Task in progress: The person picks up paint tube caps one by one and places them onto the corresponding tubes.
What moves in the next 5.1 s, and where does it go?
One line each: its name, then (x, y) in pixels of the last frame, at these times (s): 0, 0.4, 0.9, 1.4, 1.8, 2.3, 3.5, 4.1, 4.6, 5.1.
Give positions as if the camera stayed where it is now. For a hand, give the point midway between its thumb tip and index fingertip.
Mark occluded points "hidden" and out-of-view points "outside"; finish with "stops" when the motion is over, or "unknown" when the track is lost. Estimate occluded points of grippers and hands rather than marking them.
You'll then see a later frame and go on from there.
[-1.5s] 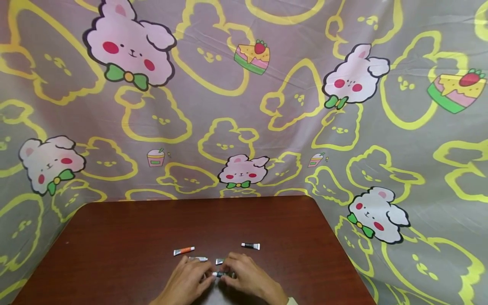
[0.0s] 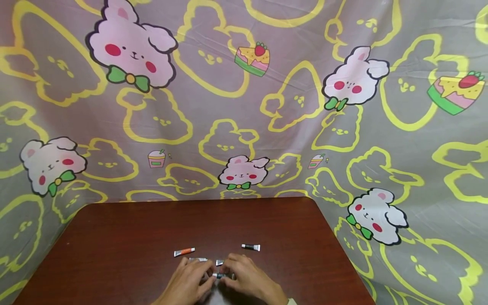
dark teal paint tube: (222, 276) (222, 276) (222, 277) (221, 278) (221, 277) (227, 273) (250, 263) (258, 264) stops
small white cap: (214, 275) (215, 276) hidden hidden hidden (219, 272) (244, 262) (252, 263) stops
left hand: (215, 277) (213, 277) (215, 276) (215, 278) (214, 279) (212, 277) (195, 282) (188, 278) (185, 280) (183, 290)
right hand: (221, 278) (221, 279) (222, 279) (221, 279) (221, 279) (225, 275) (250, 265) (257, 266) stops

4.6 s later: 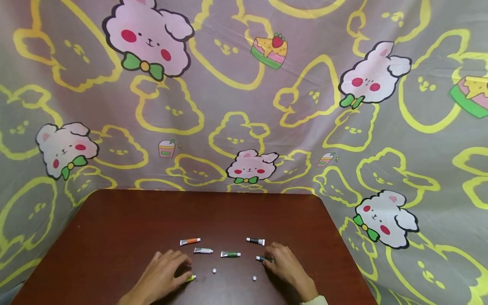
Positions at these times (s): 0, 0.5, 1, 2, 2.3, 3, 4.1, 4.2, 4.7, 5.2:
yellow paint tube: (189, 279) (187, 278) (187, 277) (187, 276) (189, 275) (197, 276) (210, 278) (211, 278) stops
small white cap: (255, 278) (255, 278) (255, 278) (254, 276) (254, 274) (244, 272) (234, 275) (234, 275) (229, 277) (229, 276)
left hand: (191, 271) (189, 280) (187, 281) (186, 279) (188, 278) (197, 280) (211, 282) (212, 282) stops
right hand: (264, 261) (263, 261) (259, 261) (253, 278) (252, 277) (242, 275) (233, 280) (232, 280) (228, 279) (227, 280)

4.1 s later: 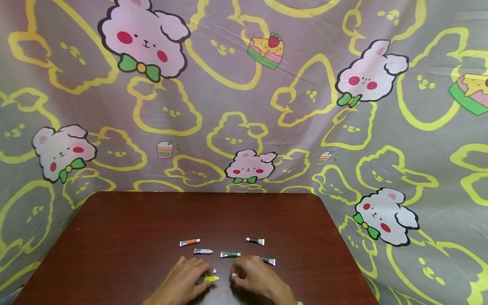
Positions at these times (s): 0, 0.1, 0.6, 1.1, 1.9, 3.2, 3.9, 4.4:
small white cap: (234, 275) (234, 275) (229, 277) (229, 276) (225, 279) stops
right hand: (232, 280) (232, 280) (228, 279) (227, 280) (222, 283) stops

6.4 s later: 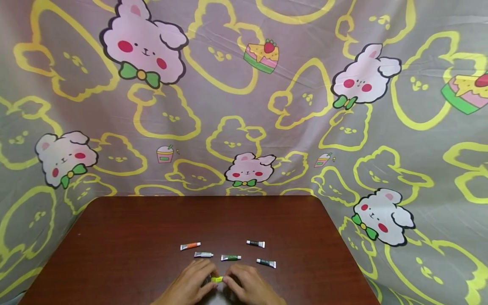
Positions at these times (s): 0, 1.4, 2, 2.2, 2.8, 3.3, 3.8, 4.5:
yellow paint tube: (216, 280) (217, 280) (212, 283) (211, 284) (207, 290) (206, 295) stops
small white cap: (223, 279) (225, 278) (219, 282) (218, 283) (215, 290) (214, 295) stops
left hand: (218, 283) (218, 283) (214, 286) (212, 288) (208, 294) (207, 298) stops
right hand: (224, 281) (224, 281) (224, 279) (224, 277) (225, 272) (220, 271) (217, 273) (213, 275)

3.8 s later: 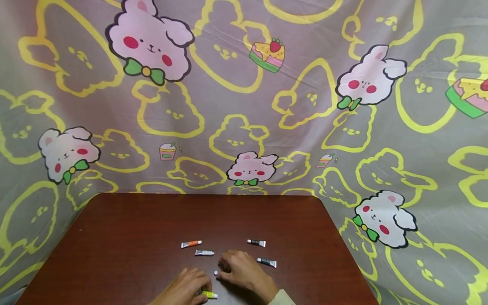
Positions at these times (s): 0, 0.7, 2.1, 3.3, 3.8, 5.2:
white paint tube: (204, 252) (204, 252) (204, 252) (209, 255) (208, 256) (217, 269)
small white cap: (216, 273) (216, 271) (223, 271) (234, 275) stops
left hand: (207, 298) (207, 298) (207, 268) (210, 258) (209, 257) (218, 270)
right hand: (218, 272) (215, 274) (222, 275) (234, 279) stops

